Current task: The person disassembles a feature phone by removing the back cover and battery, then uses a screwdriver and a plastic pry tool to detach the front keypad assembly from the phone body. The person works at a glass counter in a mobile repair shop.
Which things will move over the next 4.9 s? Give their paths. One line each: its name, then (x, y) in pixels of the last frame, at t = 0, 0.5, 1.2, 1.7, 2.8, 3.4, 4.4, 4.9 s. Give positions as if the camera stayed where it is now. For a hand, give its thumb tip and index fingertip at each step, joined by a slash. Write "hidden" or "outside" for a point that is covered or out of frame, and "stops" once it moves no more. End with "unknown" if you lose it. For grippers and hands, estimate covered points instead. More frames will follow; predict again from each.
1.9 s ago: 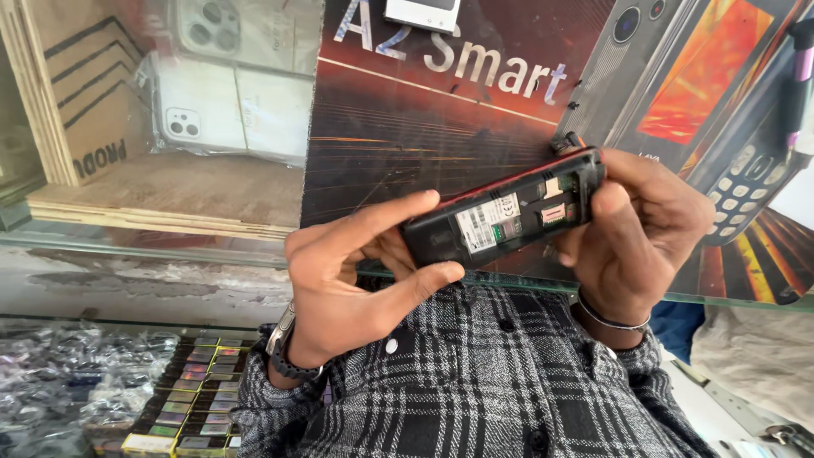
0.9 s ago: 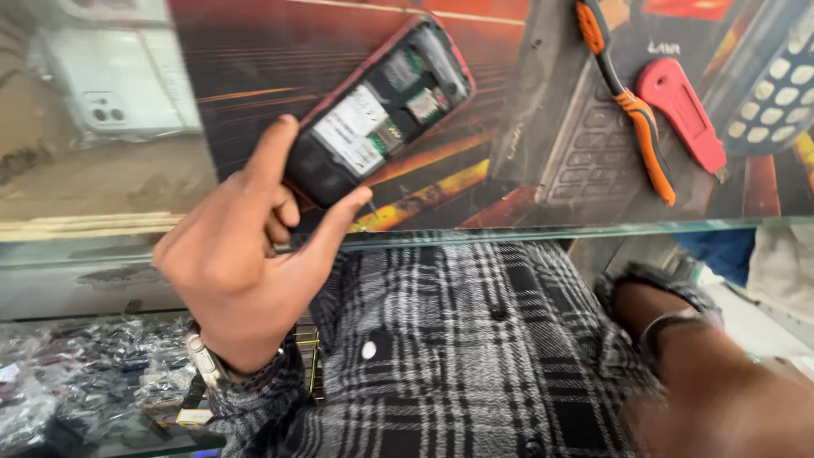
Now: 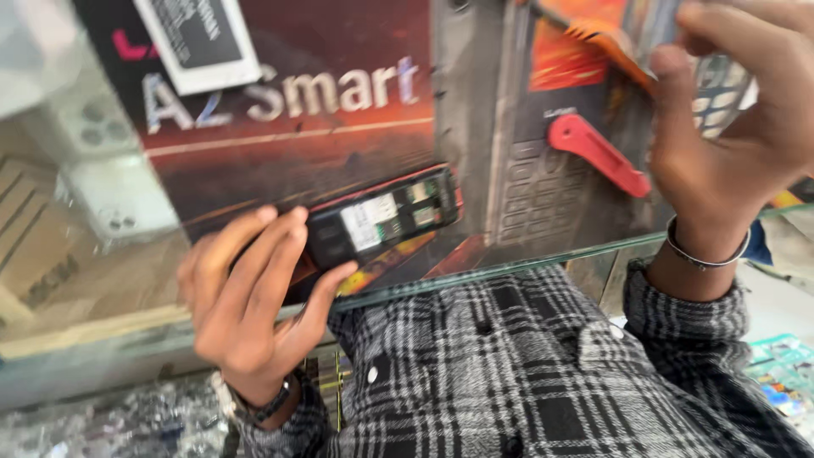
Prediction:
black and red feature phone: (379, 218) (380, 230) (349, 233) (350, 234) (337, 237) (335, 227) (334, 220) (332, 219)
purple and black screwdriver: (701, 23) (764, 36) (447, 70) (462, 69) (400, 122) (321, 172) (345, 139) (407, 98)
orange and black toothbrush: (598, 38) (563, 40) (563, 40) (563, 40) (563, 40) (563, 40) (563, 40) hidden
left hand: (343, 261)/(296, 231) (359, 266)/(316, 238) (331, 299)/(293, 273) (322, 293)/(287, 275) (311, 294)/(283, 274) (312, 279)/(261, 243) (305, 269)/(263, 235) (304, 268)/(261, 234)
right hand: (682, 54)/(692, 26) (708, 41)/outside (535, 111)/(723, 92) (546, 86)/(633, 65) (472, 91)/(468, 64) (448, 140)/(448, 141) (452, 155)/(455, 143) (503, 113)/(500, 82)

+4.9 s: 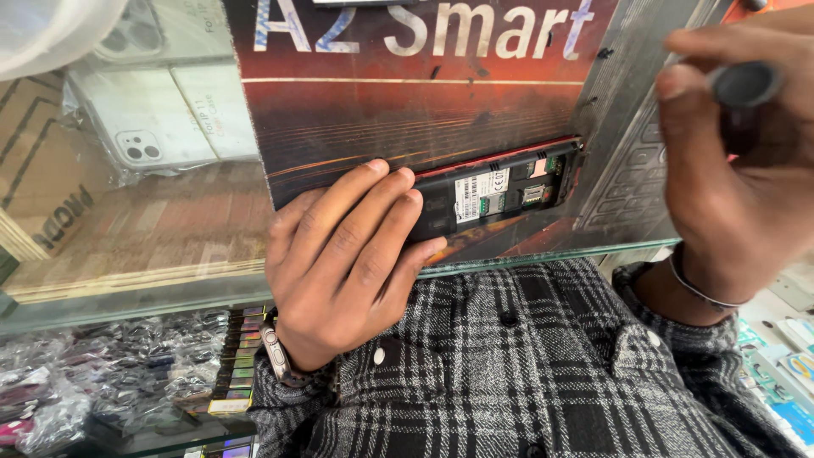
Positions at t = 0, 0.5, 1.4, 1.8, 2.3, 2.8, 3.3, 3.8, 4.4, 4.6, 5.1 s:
black and red feature phone: (486, 192) (481, 189) (482, 192) (493, 192) (497, 190) (498, 191) (501, 190) (502, 190) (503, 197) stops
purple and black screwdriver: (744, 102) (706, 76) (698, 137) (601, 251) (612, 240) (732, 220) (694, 187) (689, 185) (687, 260) stops
left hand: (440, 237)/(415, 199) (434, 232)/(411, 193) (437, 234)/(411, 201) (447, 238)/(422, 206) (446, 237)/(425, 205) (450, 232)/(424, 203) (461, 231)/(429, 202) (455, 234)/(426, 204) (458, 233)/(432, 203) stops
right hand: (682, 103)/(690, 71) (620, 62)/(632, 34) (643, 111)/(669, 106) (588, 217)/(595, 201) (579, 199)/(599, 191) (775, 234)/(762, 205) (756, 200)/(726, 150) (746, 201)/(727, 147) (675, 222)/(675, 257) (666, 215)/(670, 248) (668, 215)/(655, 221)

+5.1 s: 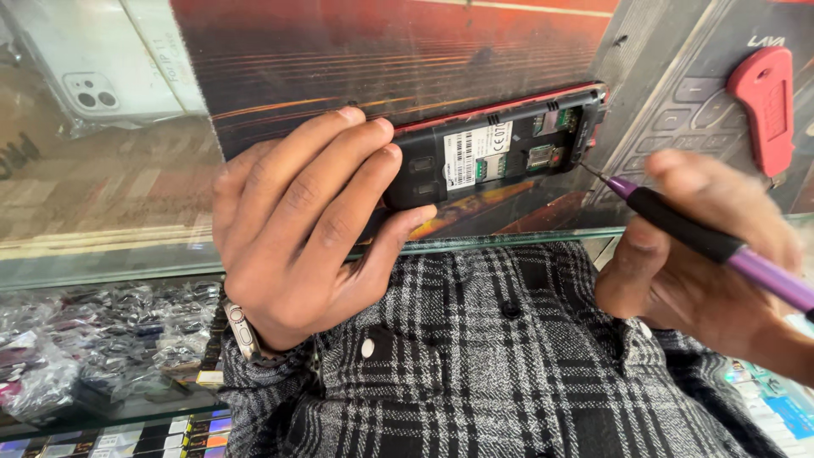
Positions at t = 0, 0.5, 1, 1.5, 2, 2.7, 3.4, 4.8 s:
purple and black screwdriver: (707, 242) (714, 255) (690, 270) (704, 268) (682, 270) (670, 273) (792, 162) (742, 186)
right hand: (684, 190)/(667, 198) (632, 216)/(687, 206) (599, 213)/(797, 337) (620, 253)/outside (638, 219)/outside (611, 217)/(667, 215) (741, 145)/outside (632, 177)/outside

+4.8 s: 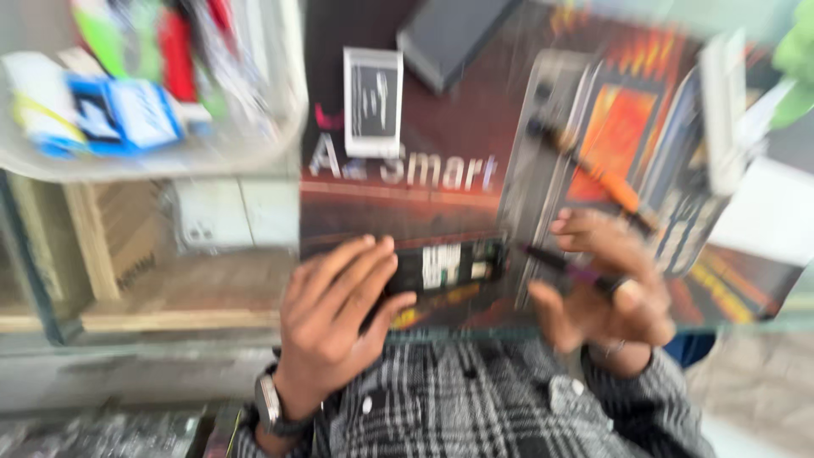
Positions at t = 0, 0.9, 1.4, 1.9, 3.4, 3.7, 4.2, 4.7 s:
black and red feature phone: (443, 266) (446, 289) (450, 303) (455, 318) (446, 313) (445, 317) (439, 330) (434, 327)
purple and black screwdriver: (572, 270) (543, 249) (553, 274) (567, 296) (566, 295) (584, 298) (529, 236) (519, 238)
left hand: (406, 294)/(390, 261) (413, 305)/(397, 269) (417, 316)/(400, 279) (417, 332)/(404, 299) (409, 330)/(396, 298) (410, 334)/(394, 301) (377, 319)/(363, 306) (393, 330)/(368, 325)
right hand: (531, 274)/(631, 291) (517, 251)/(595, 250) (522, 270)/(591, 271) (531, 293)/(611, 311) (524, 280)/(610, 296) (552, 282)/(665, 316) (509, 237)/(527, 233) (511, 233)/(515, 231)

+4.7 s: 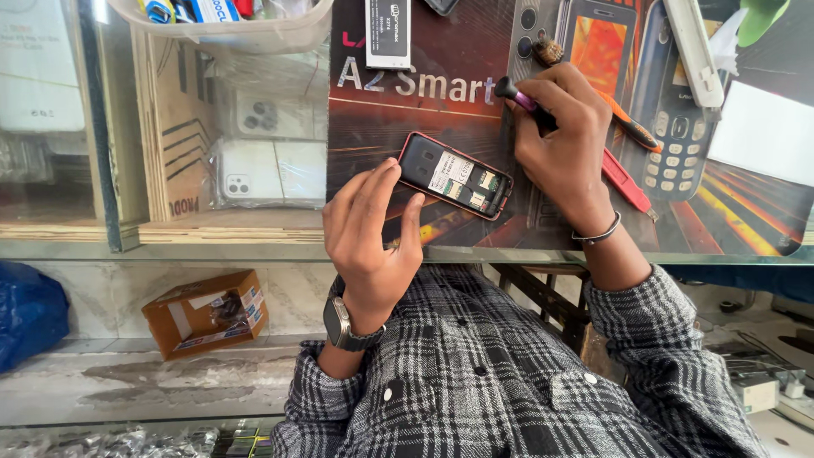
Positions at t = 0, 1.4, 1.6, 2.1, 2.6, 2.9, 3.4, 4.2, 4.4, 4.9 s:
black and red feature phone: (454, 176) (444, 174) (445, 174) (447, 174) (440, 170) (439, 168) (438, 162) (457, 148) (422, 138) (418, 127)
purple and black screwdriver: (525, 102) (437, 96) (436, 97) (472, 52) (444, 83) (443, 80) (448, 88) (440, 93) hidden hidden
left hand: (416, 196)/(393, 168) (427, 192)/(385, 159) (430, 191)/(386, 160) (431, 196)/(399, 162) (434, 197)/(415, 164) (433, 196)/(416, 161) (438, 191)/(420, 159) (437, 180)/(424, 152) (434, 176)/(424, 146) (429, 174)/(417, 149)
right hand: (518, 100)/(521, 94) (417, 130)/(416, 126) (414, 131)/(412, 127) (461, 75)/(469, 11) (431, 86)/(485, 34) (433, 84)/(480, 31) (426, 97)/(477, 58) (423, 116)/(452, 60) (426, 126)/(433, 96) (426, 122)/(439, 71)

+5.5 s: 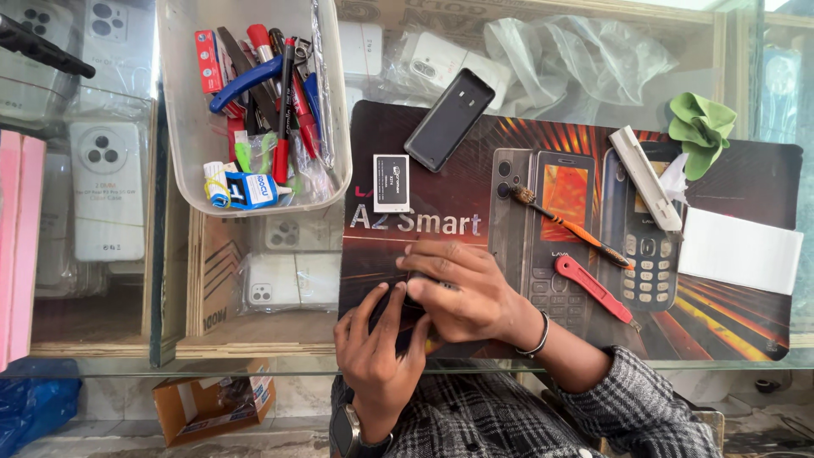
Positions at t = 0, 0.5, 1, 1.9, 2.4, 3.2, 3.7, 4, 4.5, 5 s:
black and red feature phone: (420, 282) (425, 283) (416, 283) (460, 288) (453, 279) (463, 293) (441, 294) stops
purple and black screwdriver: hidden hidden hidden (521, 226) (522, 229) (543, 292) (528, 255) (529, 249) stops
left hand: (428, 316)/(400, 287) (433, 317)/(395, 268) (431, 310)/(376, 253) (462, 346)/(405, 282) (451, 351)/(464, 327) (463, 338)/(489, 251) (409, 345)/(389, 279) stops
right hand: (415, 303)/(413, 281) (413, 284)/(408, 275) (416, 267)/(425, 250) (534, 241)/(521, 225) (521, 230)/(513, 220) (513, 303)/(519, 296) (496, 272)/(498, 264) (494, 269)/(497, 260) (497, 269)/(501, 259) (497, 276)/(501, 260)

